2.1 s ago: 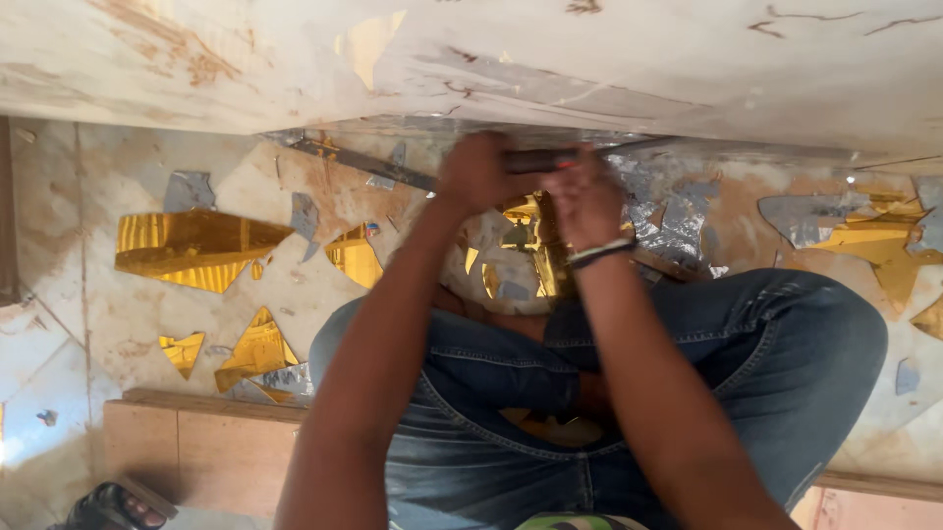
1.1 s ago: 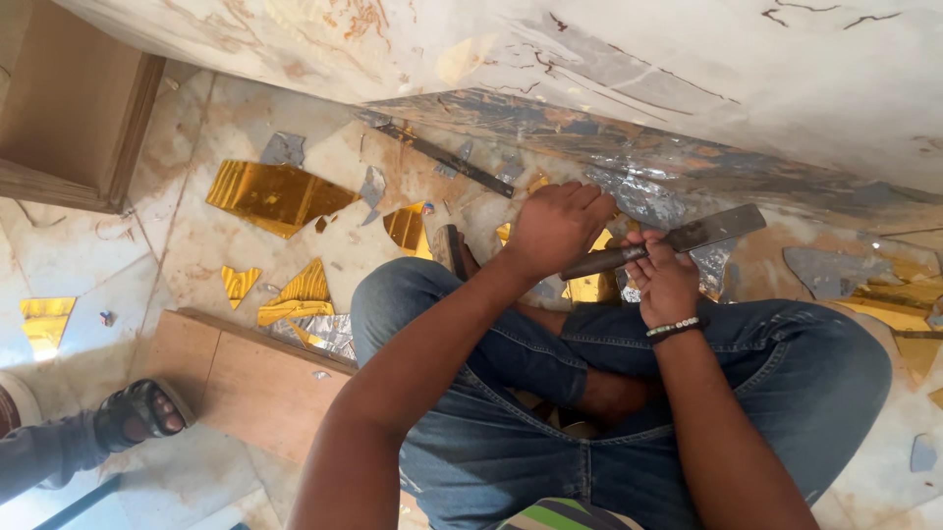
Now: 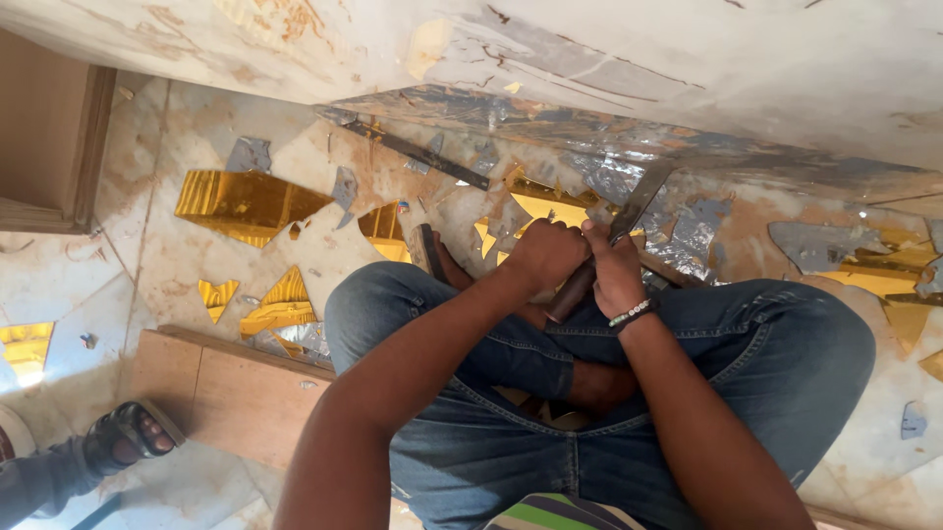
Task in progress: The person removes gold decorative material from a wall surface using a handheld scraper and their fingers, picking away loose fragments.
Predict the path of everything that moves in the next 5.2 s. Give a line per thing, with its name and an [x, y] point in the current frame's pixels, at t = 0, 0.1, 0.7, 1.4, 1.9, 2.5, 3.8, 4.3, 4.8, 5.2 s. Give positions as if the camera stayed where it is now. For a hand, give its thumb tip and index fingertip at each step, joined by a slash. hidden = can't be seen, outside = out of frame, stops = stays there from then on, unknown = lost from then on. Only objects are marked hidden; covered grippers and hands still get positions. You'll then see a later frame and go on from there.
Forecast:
metal scraper with dark wooden handle: [611, 240] [612, 238] [625, 238] [725, 205] [745, 195] [710, 187] [840, 235] [815, 219] [837, 160] [856, 163]
left hand: [571, 255]/[568, 255] [572, 254]/[567, 250] [595, 258]/[588, 232] [673, 237]/[653, 227] [711, 208]/[702, 189] [671, 214]/[657, 193] [794, 252]/[771, 236] [699, 268]/[684, 249] [749, 183]/[755, 156] [793, 156]/[793, 158]
right hand: [588, 225]/[587, 227] [584, 225]/[586, 229] [614, 217]/[613, 233] [745, 207]/[711, 201] [783, 192]/[746, 188] [745, 182]/[703, 180] [822, 227]/[809, 221] [805, 206]/[797, 207] [817, 155]/[816, 154] [878, 150]/[869, 153]

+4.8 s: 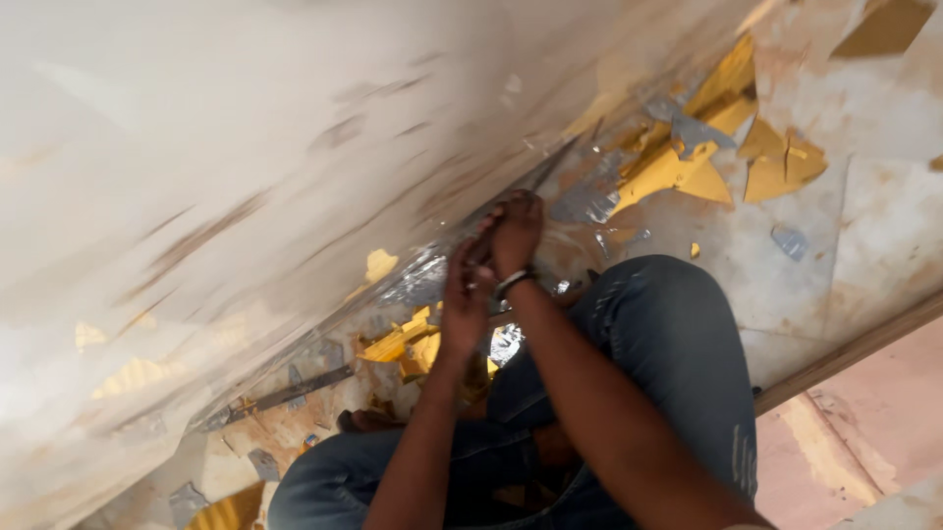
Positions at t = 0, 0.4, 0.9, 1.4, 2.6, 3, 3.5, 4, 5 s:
metal scraper with dark wooden handle: [523, 199] [539, 185] [533, 191] [540, 197] [539, 196] [531, 205] [532, 201] [537, 200] [553, 183]
left hand: [480, 269]/[471, 243] [497, 219]/[505, 212] [496, 230]/[502, 240] [504, 230]/[497, 236] [504, 222]/[495, 214] [497, 227]/[488, 222] [505, 222]/[492, 213] [518, 226]/[499, 206] [544, 200]/[526, 191]
right hand: [515, 199]/[515, 197] [538, 172]/[537, 176] [530, 191]/[527, 195] [533, 187]/[534, 190] [536, 185]/[537, 182] [530, 190]/[526, 183] [534, 189]/[531, 179] [537, 186]/[533, 178] [567, 163]/[557, 158]

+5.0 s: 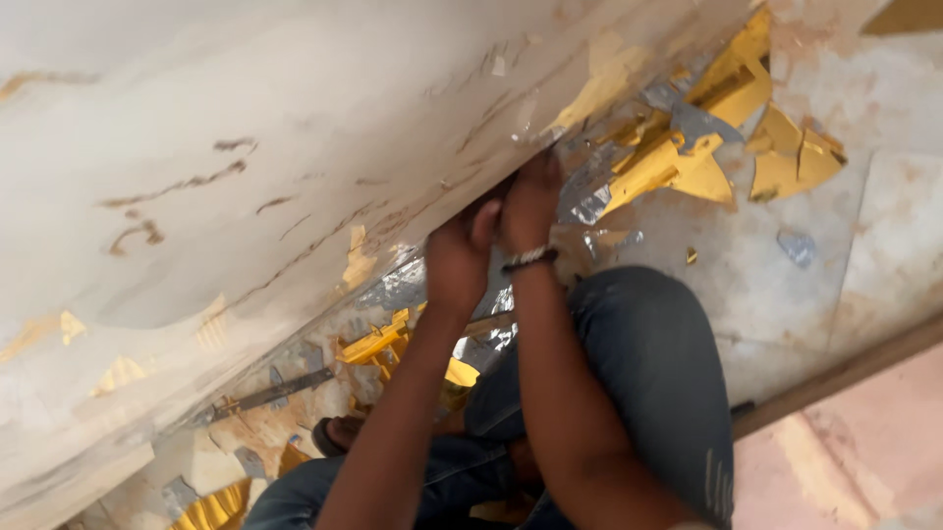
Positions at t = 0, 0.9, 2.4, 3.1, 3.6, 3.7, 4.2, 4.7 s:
metal scraper with dark wooden handle: [523, 174] [493, 215] [522, 198] [429, 269] [401, 281] [393, 285] [393, 296] [411, 274]
left hand: [504, 203]/[489, 187] [468, 258]/[466, 250] [497, 242]/[473, 227] [391, 324]/[394, 316] [387, 322]/[372, 316] [377, 321]/[362, 314] [382, 328]/[365, 326] [396, 316]/[378, 319]
right hand: [544, 144]/[533, 138] [493, 200]/[494, 197] [532, 160]/[517, 176] [428, 253]/[424, 265] [408, 255]/[398, 269] [404, 254]/[394, 272] [394, 268]/[392, 278] [411, 255]/[405, 263]

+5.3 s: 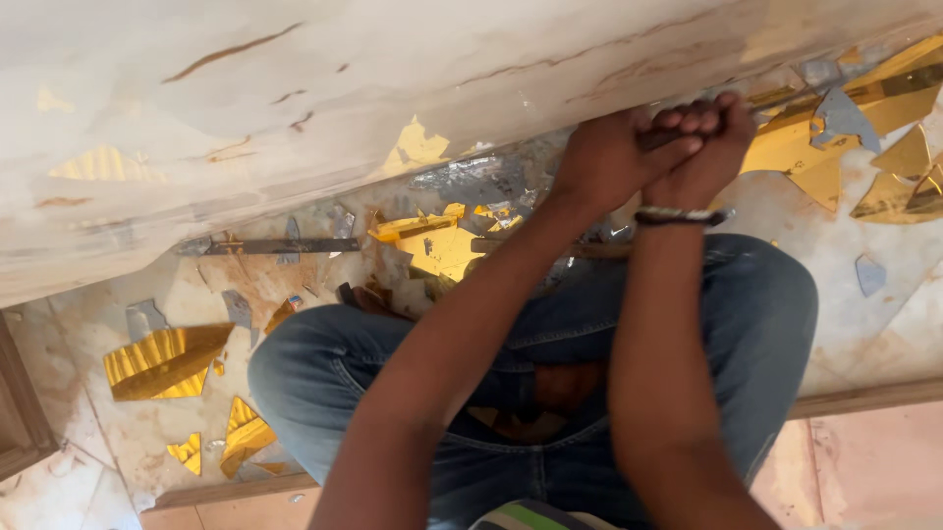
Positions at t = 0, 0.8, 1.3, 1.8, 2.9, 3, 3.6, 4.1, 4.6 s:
metal scraper with dark wooden handle: [719, 122] [454, 181] [616, 128] [466, 184] [489, 175] [478, 187] [499, 191] stops
left hand: [677, 152]/[644, 128] [428, 212]/[407, 210] [588, 161]/[574, 132] [438, 207]/[426, 203] [474, 206]/[456, 204] [465, 222]/[445, 224] [482, 235]/[455, 231] [485, 226]/[459, 228] [486, 229]/[459, 227]
right hand: [714, 109]/[692, 116] [461, 159]/[448, 169] [624, 101]/[603, 113] [468, 161]/[457, 168] [488, 169]/[481, 160] [484, 170]/[470, 170] [649, 87]/[666, 102] [657, 79]/[663, 91] [667, 76]/[679, 89]

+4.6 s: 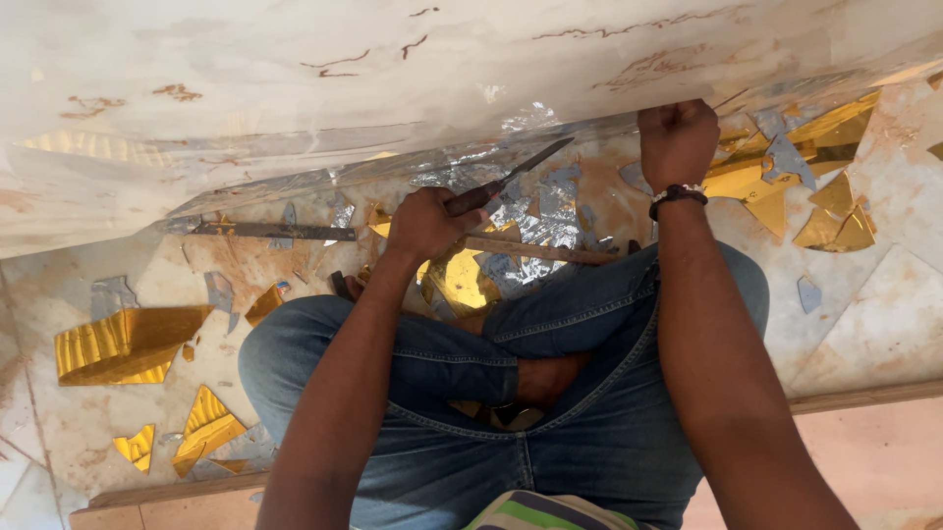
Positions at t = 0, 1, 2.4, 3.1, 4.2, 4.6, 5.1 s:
right hand: [649, 102]/[658, 114] [645, 98]/[657, 114] [646, 93]/[659, 109] [638, 102]/[655, 114] [613, 113]/[610, 119] [606, 117]/[606, 120] [613, 105]/[606, 124]

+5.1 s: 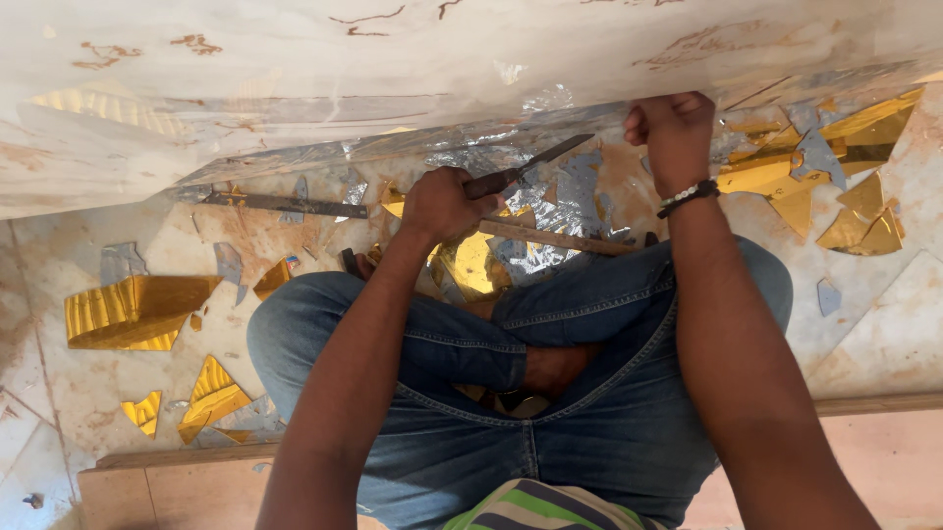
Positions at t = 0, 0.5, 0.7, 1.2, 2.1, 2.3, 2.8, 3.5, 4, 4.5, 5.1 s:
metal scraper with dark wooden handle: [522, 169] [520, 171] [519, 173] [519, 176] [544, 161] [505, 163] [543, 143] [476, 145] [488, 140] [620, 145] [584, 134]
left hand: [501, 205]/[470, 202] [500, 206]/[469, 203] [500, 207]/[469, 203] [501, 207]/[469, 204] [516, 197]/[495, 212] [470, 184]/[456, 192] [519, 164]/[501, 159] [454, 162]/[441, 164] [464, 161]/[444, 172] [594, 167]/[564, 162] [568, 153]/[553, 144]
right hand: [644, 88]/[635, 107] [609, 103]/[601, 117] [606, 88]/[596, 99] [553, 136]/[548, 128] [545, 153]/[531, 169] [502, 162]/[493, 166] [544, 144]/[534, 145] [487, 138]/[473, 151] [494, 136]/[485, 144] [615, 137]/[602, 137] [575, 141]/[574, 130]

